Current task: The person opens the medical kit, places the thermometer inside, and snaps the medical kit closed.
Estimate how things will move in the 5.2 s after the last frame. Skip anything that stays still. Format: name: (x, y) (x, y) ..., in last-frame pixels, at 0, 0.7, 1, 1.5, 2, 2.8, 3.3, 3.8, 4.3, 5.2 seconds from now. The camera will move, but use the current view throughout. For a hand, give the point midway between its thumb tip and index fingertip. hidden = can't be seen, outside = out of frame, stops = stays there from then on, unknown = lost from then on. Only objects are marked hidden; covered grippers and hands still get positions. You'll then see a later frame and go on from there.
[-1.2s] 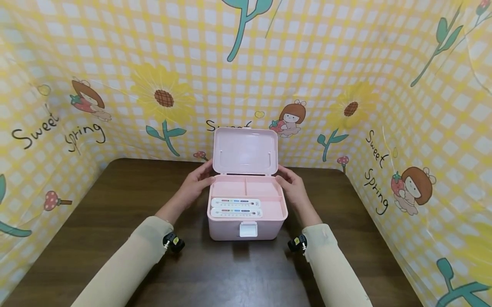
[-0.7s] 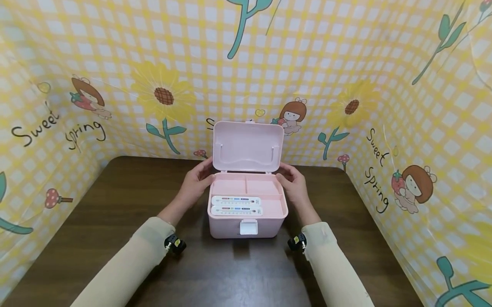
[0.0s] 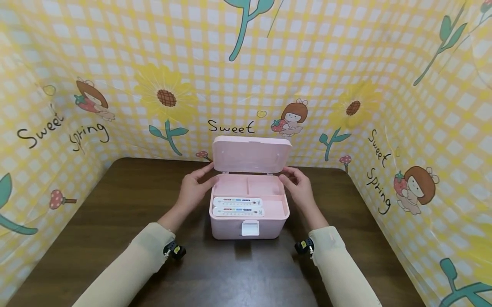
left hand: (209, 169) (207, 170) (208, 176) (209, 182) (209, 185) (210, 183) (211, 183) (212, 190) stops
right hand: (272, 172) (280, 175) (276, 179) (274, 186) (275, 189) (272, 187) (272, 188) (273, 189) (273, 190) (257, 199)

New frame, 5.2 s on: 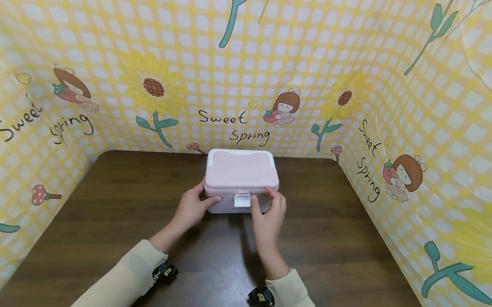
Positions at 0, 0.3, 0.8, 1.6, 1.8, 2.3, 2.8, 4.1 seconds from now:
right hand: (250, 192) (236, 199) (233, 201) (235, 194) (235, 191) (236, 189) (235, 191) (236, 194)

